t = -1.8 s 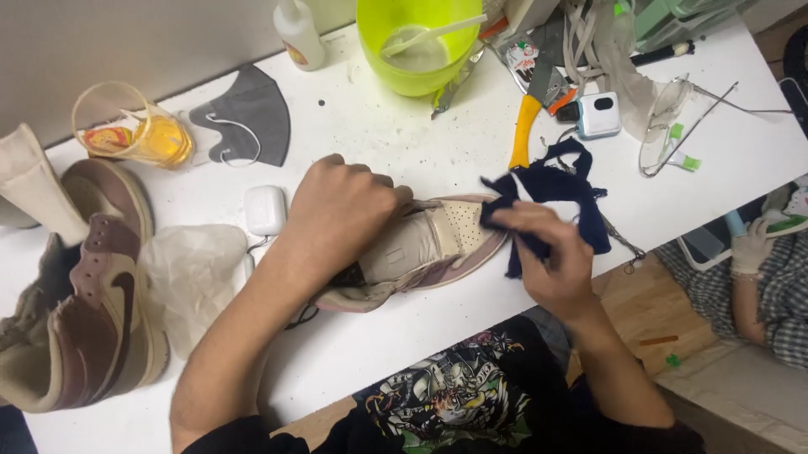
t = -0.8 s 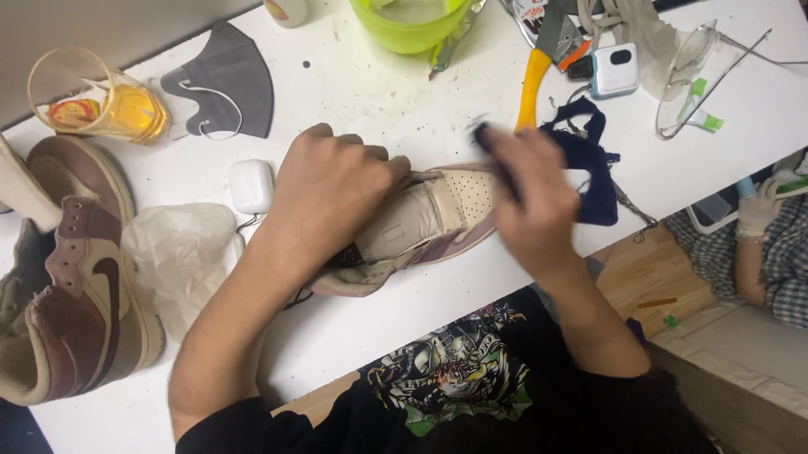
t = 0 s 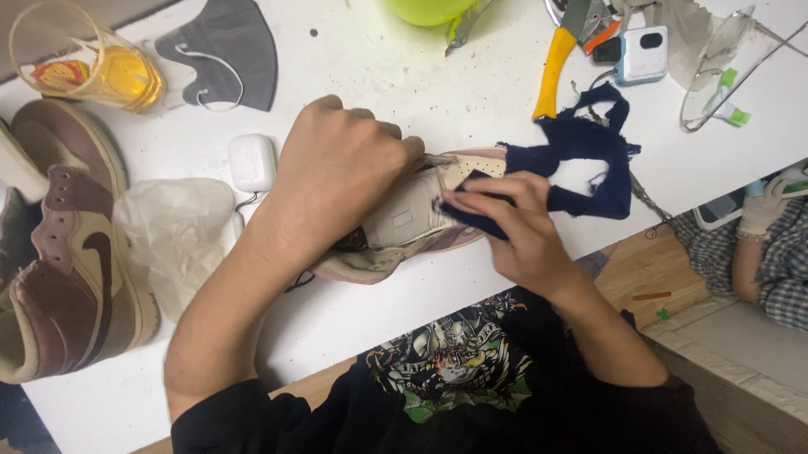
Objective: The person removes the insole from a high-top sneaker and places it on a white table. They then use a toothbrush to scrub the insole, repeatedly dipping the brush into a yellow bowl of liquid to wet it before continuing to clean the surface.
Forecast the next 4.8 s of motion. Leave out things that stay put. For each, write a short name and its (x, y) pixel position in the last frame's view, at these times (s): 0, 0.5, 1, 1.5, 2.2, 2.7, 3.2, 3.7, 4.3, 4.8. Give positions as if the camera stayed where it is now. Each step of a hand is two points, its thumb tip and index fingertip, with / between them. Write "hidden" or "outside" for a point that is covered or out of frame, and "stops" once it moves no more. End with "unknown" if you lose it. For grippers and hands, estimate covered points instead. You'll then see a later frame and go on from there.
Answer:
mauve and cream high-top sneaker: (404, 212) (415, 209) (416, 209) (419, 220) (420, 217) (420, 210) (418, 211) (423, 211) (422, 208) (415, 214)
navy blue cloth rag: (568, 164) (583, 154) (584, 162) (599, 152) (613, 164) stops
left hand: (386, 156)/(390, 161) (387, 153)/(378, 168) (394, 151)/(381, 171) (423, 162)/(394, 174) (425, 160)/(387, 176) (410, 152)/(388, 169) (434, 161)/(393, 169) (411, 160)/(408, 155) (409, 159)/(407, 151) (411, 165)/(412, 156)
right hand: (476, 209)/(460, 197) (587, 196)/(568, 190) (504, 242)/(496, 226) (615, 176)/(659, 130) (505, 246)/(501, 211) (490, 232)/(485, 193) (480, 223)/(471, 180) (545, 226)/(535, 204) (534, 239)/(530, 242) (461, 117)/(468, 87)

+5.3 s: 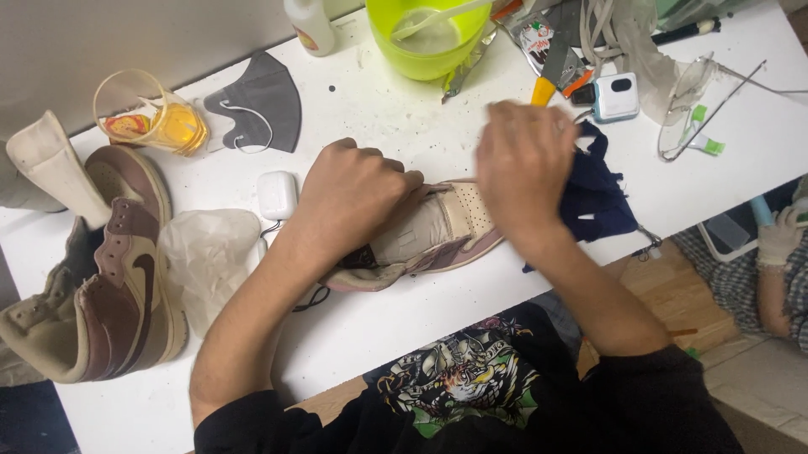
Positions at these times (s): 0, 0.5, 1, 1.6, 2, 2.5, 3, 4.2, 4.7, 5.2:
mauve and cream high-top sneaker: (414, 233) (417, 231) (415, 233) (404, 227) (396, 223) (397, 233) (392, 236) (399, 217) (398, 220) (374, 240)
mauve and cream high-top sneaker: (107, 275) (107, 275) (107, 275) (107, 275) (107, 275) (107, 275) (107, 275) (107, 275) (141, 274) (198, 265)
left hand: (408, 189)/(411, 185) (410, 191)/(410, 183) (409, 191)/(411, 185) (342, 252)/(334, 154) (308, 229)/(318, 180) (393, 220)/(360, 170) (427, 378)/(413, 374) (464, 304)/(424, 247) (177, 367)/(186, 369) (186, 379)/(203, 377)
right hand: (492, 129)/(487, 110) (505, 157)/(503, 139) (507, 164)/(509, 140) (471, 256)/(494, 173) (461, 273)/(499, 228) (419, 354)/(413, 297) (426, 311)/(441, 310) (440, 252)/(422, 242) (438, 263)/(430, 233) (425, 256)/(420, 246)

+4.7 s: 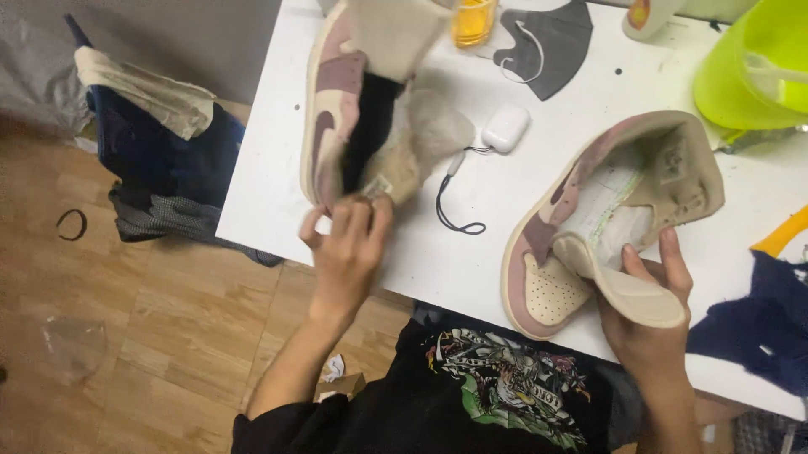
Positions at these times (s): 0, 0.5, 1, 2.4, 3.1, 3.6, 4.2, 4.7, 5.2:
mauve and cream high-top sneaker: (360, 113) (402, 137) (399, 142) (404, 149) (412, 153) (438, 160) (423, 150) (398, 130) (411, 135)
black insole: (369, 126) (369, 126) hidden (459, 46) (541, 75) (806, 221) outside outside outside
left hand: (372, 198)/(381, 204) (380, 212)/(392, 220) (402, 231)/(407, 227) (343, 194)/(374, 181) (348, 214)/(392, 200) (389, 233)/(418, 224) (397, 201)/(384, 198) (382, 198)/(382, 172) (408, 202)/(393, 177)
right hand: (605, 281)/(630, 252) (650, 265)/(644, 254) (392, 178)/(391, 180) (493, 92)/(498, 111) (641, 62)/(634, 78) unknown

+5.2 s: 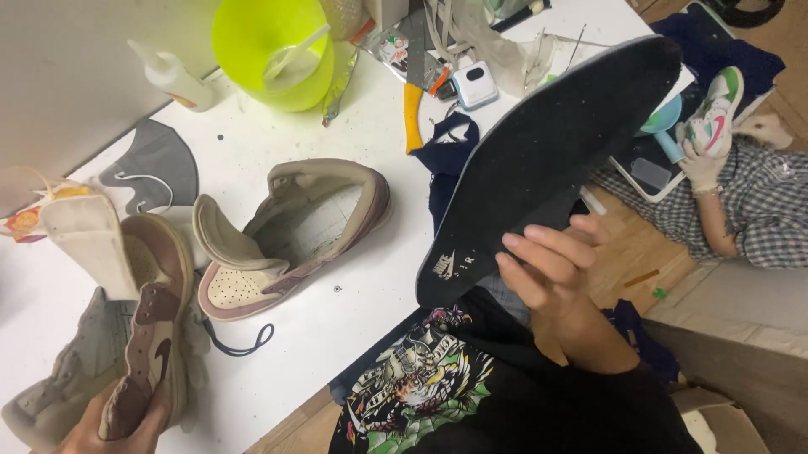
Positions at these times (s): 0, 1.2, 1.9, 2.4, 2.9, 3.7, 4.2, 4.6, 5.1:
mauve and cream high-top sneaker: (293, 240) (297, 229) (86, 337) outside outside stops
mauve and cream high-top sneaker: (124, 334) (100, 363) stops
black insole: (543, 164) (529, 178) (420, 239) (344, 302) (335, 294) (330, 243) stops
white toothbrush: (297, 52) (297, 52) (297, 52) (297, 52) (297, 52) (279, 60) (245, 30) (268, 49) (289, 67)
left hand: (169, 388)/(143, 381) (302, 290)/(223, 195) unknown
right hand: (514, 253)/(501, 264) (481, 234)/(455, 242) (403, 291)/(407, 300) (357, 344)/(346, 344) (350, 321)/(328, 327) (295, 70)/(292, 56) (293, 18)/(268, 21) (315, 35)/(310, 45) (300, 25)/(294, 40)

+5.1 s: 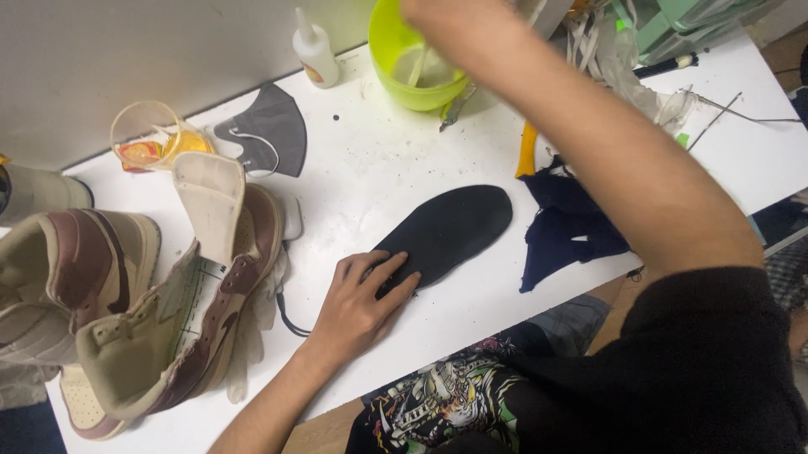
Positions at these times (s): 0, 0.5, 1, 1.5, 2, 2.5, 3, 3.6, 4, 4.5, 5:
black insole: (433, 242) (431, 234) (433, 230) (435, 225) (444, 232) stops
white toothbrush: (418, 63) (448, 142) (487, 243) (483, 243) (468, 242) hidden hidden hidden (471, 43) (499, 232) (477, 257)
left hand: (407, 288)/(417, 276) (404, 284)/(424, 273) (405, 282)/(427, 272) (406, 284)/(430, 273) (431, 282)/(445, 270) (416, 284)/(427, 263) (416, 289)/(423, 267) (408, 283)/(404, 264) (420, 291)/(415, 268) (398, 286)/(430, 269) (401, 286)/(430, 268)
right hand: (445, 27)/(433, 39) (528, 68)/(518, 79) (495, 248)/(500, 240) (515, 251)/(485, 235) (520, 256)/(489, 226) (504, 174)/(491, 138) (434, 45)/(437, 57) (451, 48)/(443, 60) (484, 74)/(469, 51) (517, 251)/(516, 250) (514, 271)/(489, 258)

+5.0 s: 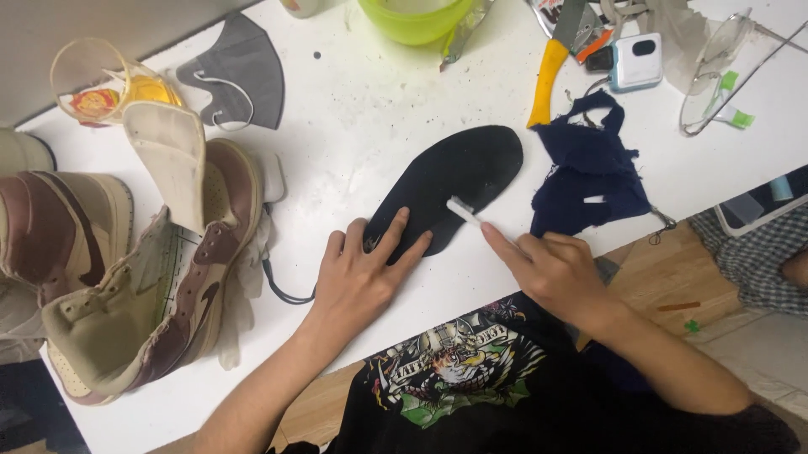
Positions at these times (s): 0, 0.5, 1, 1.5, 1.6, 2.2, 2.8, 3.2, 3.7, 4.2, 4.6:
white toothbrush: (477, 221) (522, 185) (468, 241) (526, 181) (519, 183) (531, 177) (509, 194) (526, 179) (471, 234) (501, 194) (505, 190)
left hand: (392, 255)/(424, 234) (399, 254)/(425, 233) (417, 260)/(426, 234) stops
right hand: (518, 237)/(491, 222) (547, 220)/(517, 202) (518, 255)/(486, 246) (551, 212)/(533, 203) (542, 220)/(526, 218) (552, 216)/(528, 195) (543, 224)/(527, 215) (545, 219)/(529, 206) (514, 247)/(494, 240) (535, 223)/(508, 209) (532, 223)/(503, 202)

